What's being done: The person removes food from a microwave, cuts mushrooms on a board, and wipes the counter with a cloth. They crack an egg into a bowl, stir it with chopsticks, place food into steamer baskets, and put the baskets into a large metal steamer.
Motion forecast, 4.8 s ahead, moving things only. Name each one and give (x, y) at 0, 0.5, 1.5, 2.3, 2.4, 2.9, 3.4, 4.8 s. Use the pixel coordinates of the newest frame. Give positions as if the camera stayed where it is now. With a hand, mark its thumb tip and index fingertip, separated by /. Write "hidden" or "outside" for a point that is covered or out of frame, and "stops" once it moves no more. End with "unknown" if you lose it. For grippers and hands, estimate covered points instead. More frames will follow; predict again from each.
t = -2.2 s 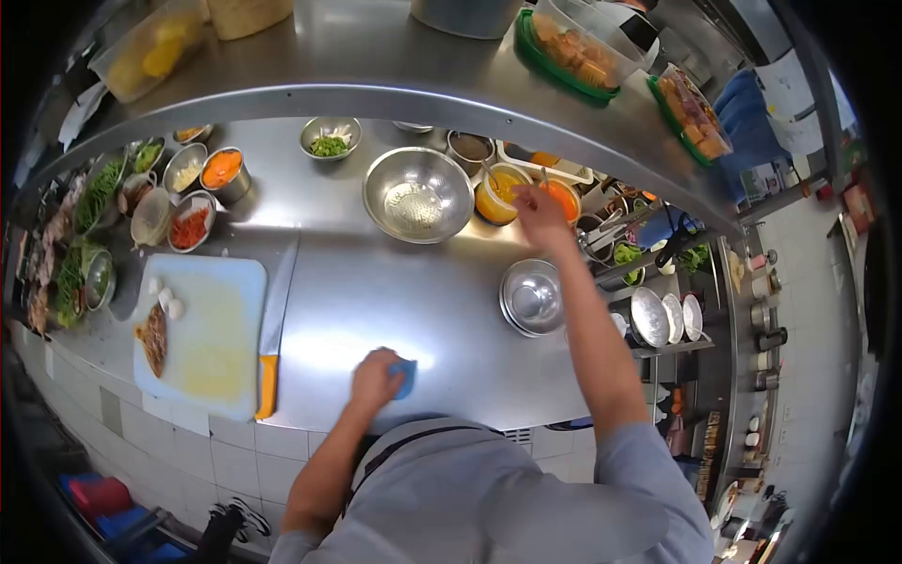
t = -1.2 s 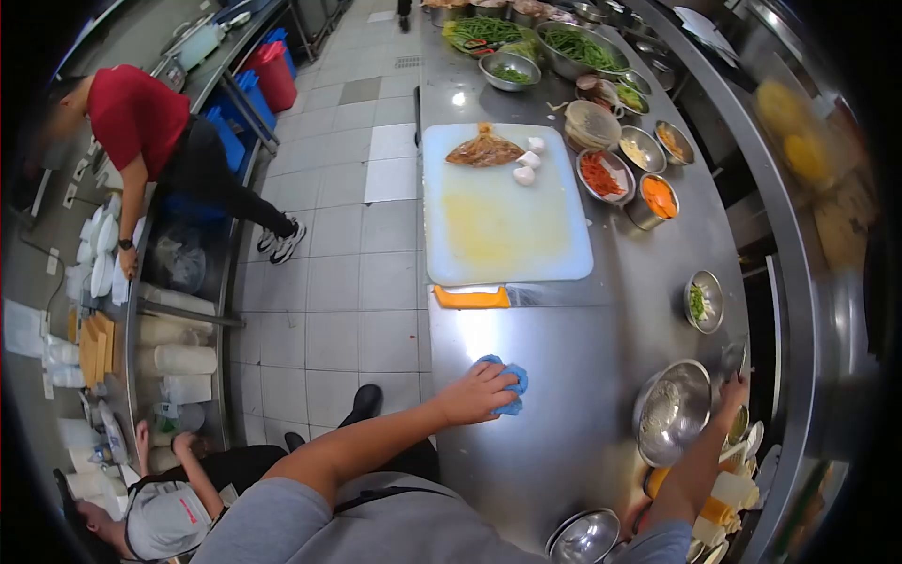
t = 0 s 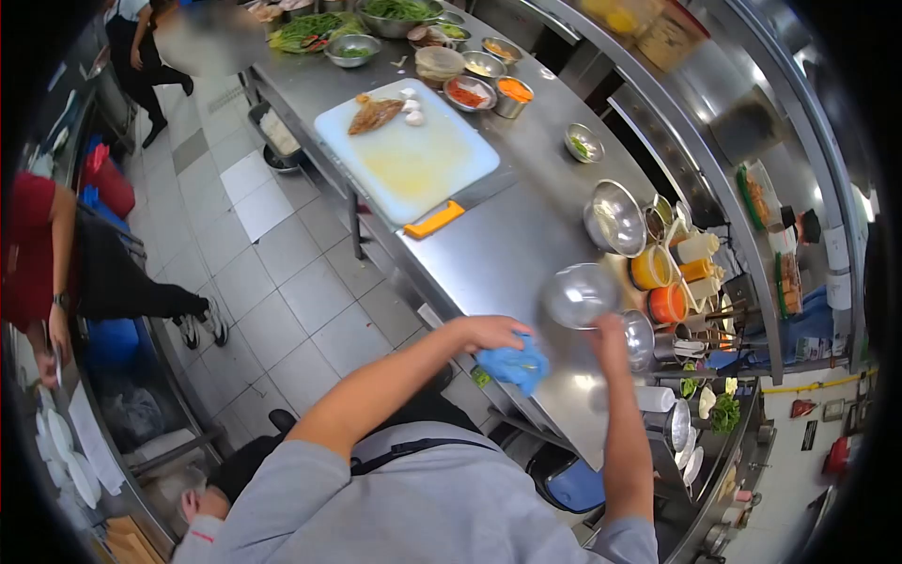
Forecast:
blue cloth: (513, 362) (560, 353) stops
small steel mixing bowl: (581, 296) (432, 379) (309, 424) (377, 376) (401, 375) (569, 434) (628, 458) (560, 413)
white egg: hidden hidden hidden (474, 421) (495, 444) (682, 459) (645, 459) (568, 477)
left hand: (526, 346)/(536, 343) (424, 332)/(447, 341) (301, 443)/(297, 433) (354, 384)/(356, 374) (377, 381)/(381, 370) (542, 424)/(544, 411) (604, 443)/(607, 430) (559, 419)/(554, 406)
right hand: (586, 333)/(590, 327) (494, 412)/(494, 406) (476, 318)/(484, 319) (488, 413)/(478, 406) (512, 440)/(504, 431) (680, 453)/(690, 456) (643, 457)/(651, 446) (580, 479)/(578, 476)

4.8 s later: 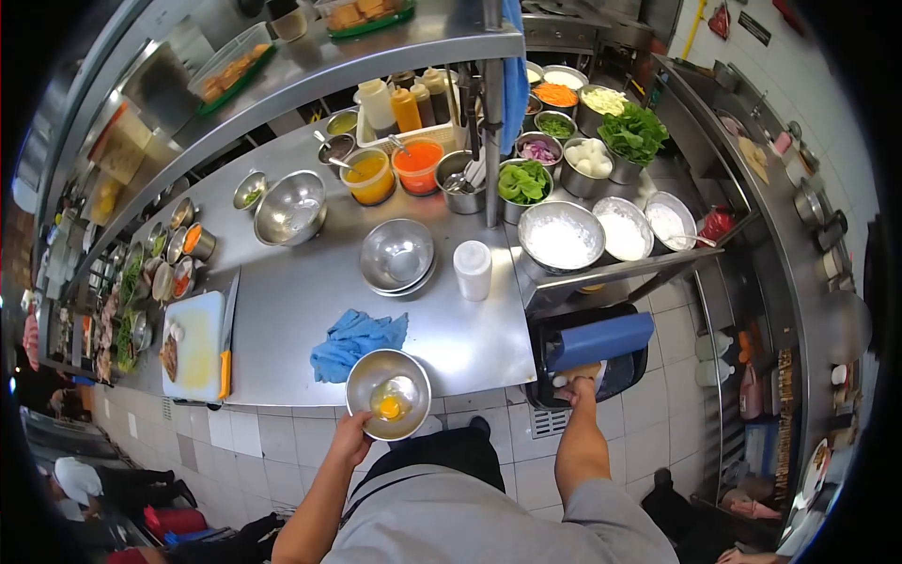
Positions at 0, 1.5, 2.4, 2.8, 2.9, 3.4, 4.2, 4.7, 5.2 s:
small steel mixing bowl: (388, 395) (309, 363) (242, 426) (238, 438) (236, 444) (240, 474) (243, 482) (244, 490) (248, 506)
long wooden chopsticks: hidden hidden (612, 198) (243, 455) (249, 447) (264, 464) (264, 480) (268, 466) (262, 499)
left hand: (370, 410)/(372, 398) (295, 384)/(295, 374) (251, 447)/(245, 437) (246, 462)/(240, 450) (246, 470)/(238, 457) (251, 493)/(241, 484) (253, 502)/(243, 494) (256, 509)/(246, 504) (260, 523)/(250, 519)
right hand: (573, 371)/(573, 367) (490, 69)/(494, 78) (664, 243)/(651, 230) (256, 456)/(255, 451) (254, 448)/(252, 444) (264, 455)/(265, 457) (264, 460)/(267, 461) (267, 462)/(268, 465) (256, 474)/(258, 477)

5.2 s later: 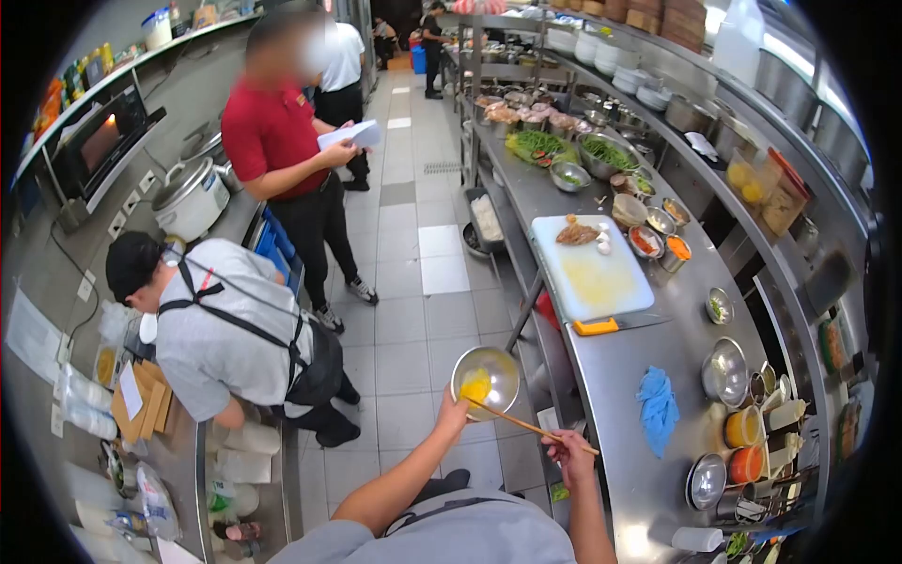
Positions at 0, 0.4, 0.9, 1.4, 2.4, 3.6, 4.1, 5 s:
small steel mixing bowl: (485, 382) (493, 385) (507, 383) (513, 383) (524, 378) (645, 339) (677, 331) (714, 321)
long wooden chopsticks: (528, 426) (540, 434) (578, 437) (579, 438) (587, 434) (694, 398) (695, 415) outside
left hand: (469, 401)/(459, 376) (477, 401)/(470, 378) (491, 401)/(485, 377) (496, 400)/(492, 375) (507, 392)/(506, 372) (634, 345)/(628, 328) (670, 325)/(670, 329) (687, 365)/(691, 359)
right hand: (571, 430)/(562, 427) (575, 437)/(566, 435) (587, 438)/(578, 435) (592, 439)/(583, 436) (596, 439)/(587, 435) (712, 409)/(706, 409) (707, 445)/(704, 440) outside

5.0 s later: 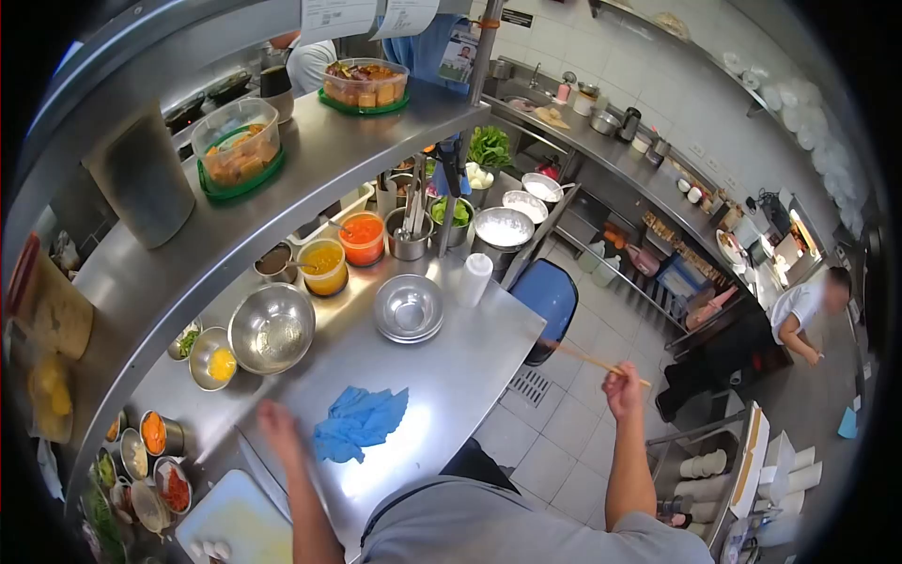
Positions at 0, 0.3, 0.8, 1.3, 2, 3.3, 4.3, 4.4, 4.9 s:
blue cloth: (358, 422) (388, 414) (362, 418) (384, 425) stops
long wooden chopsticks: (595, 361) (479, 377) (592, 194) (467, 136) hidden hidden hidden hidden hidden
left hand: (289, 408)/(277, 400) (400, 416)/(389, 401) (394, 417)/(370, 413) (422, 459)/(400, 454) (468, 556)/outside outside outside outside outside
right hand: (619, 360)/(618, 364) (503, 354)/(496, 362) (606, 192)/(598, 197) (454, 138)/(451, 142) (436, 155)/(439, 157) outside outside outside outside

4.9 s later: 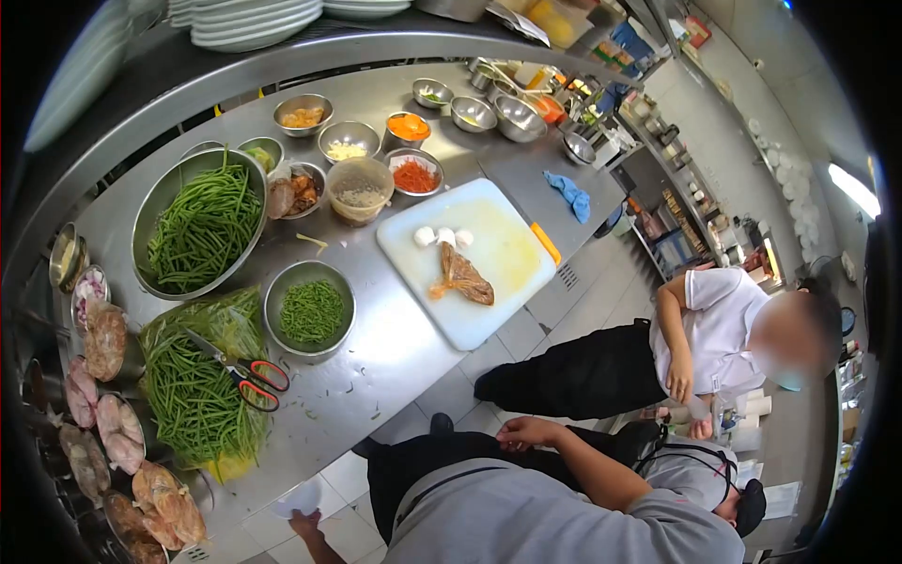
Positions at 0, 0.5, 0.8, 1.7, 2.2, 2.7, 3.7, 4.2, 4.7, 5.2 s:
white bowl: (297, 499) (471, 424) (564, 368) (638, 270) (657, 263) (672, 223) (704, 193) stops
left hand: (294, 499)/(296, 497) (441, 429)/(437, 429) (538, 370)/(533, 377) (615, 224)/(612, 225) (655, 215)/(652, 216) (670, 217)/(665, 219) (701, 193)/(698, 190) (697, 183)/(697, 178) (737, 222)/(736, 222) (737, 228)/(735, 228)
right hand: (497, 434)/(499, 438) (509, 416)/(508, 401) (591, 375)/(584, 361) (646, 278)/(644, 282) (665, 268)/(663, 274) (679, 234)/(675, 234) (732, 267)/(730, 267) (746, 254)/(744, 254) stops

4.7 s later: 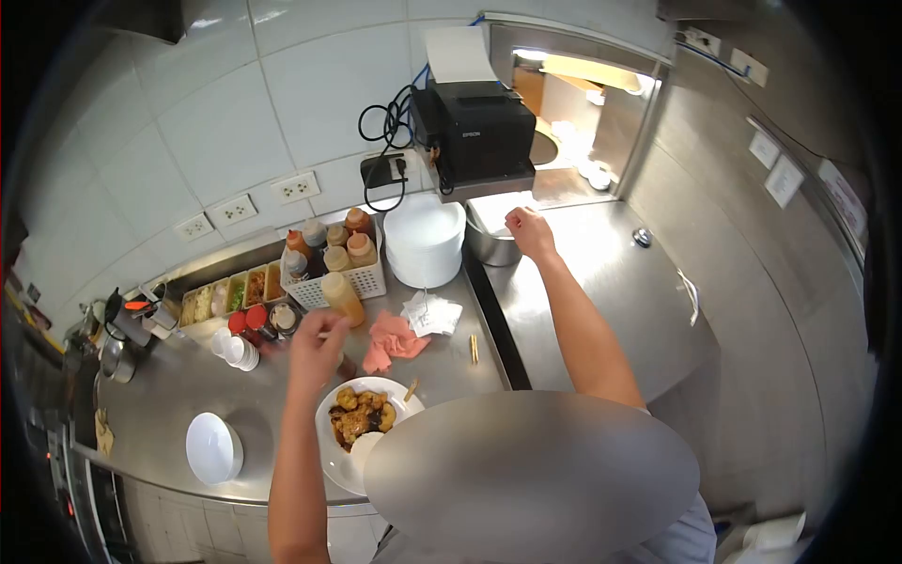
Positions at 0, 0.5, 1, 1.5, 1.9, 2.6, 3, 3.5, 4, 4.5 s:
white bowl: (213, 447) (213, 447) (213, 447) (213, 447) (213, 447) (208, 452) (205, 456) (162, 451) (158, 453) (151, 444)
small white plate: (423, 223) (423, 223) (425, 223) (408, 223) (396, 257) (202, 479) (180, 553) (163, 522) (157, 475) (153, 455)
white paper napkin: hidden (494, 221) (510, 214) (416, 216) (395, 259) (212, 478) (189, 551) (174, 514) hidden hidden
left hand: (341, 320)/(338, 322) (398, 239)/(395, 247) (404, 230)/(391, 239) (395, 234)/(395, 237) (371, 270)/(368, 263) (194, 505)/(188, 494) outside (168, 526)/(164, 524) (148, 477)/(158, 467) (129, 464)/(132, 459)
right hand: (508, 220)/(510, 216) (503, 214)/(505, 213) (522, 194)/(516, 189) (427, 230)/(428, 227) (398, 278)/(400, 270) (212, 431)/(197, 394) (218, 459)/(231, 446) (178, 460)/(183, 466) (165, 451)/(172, 458) (177, 492)/(183, 473)

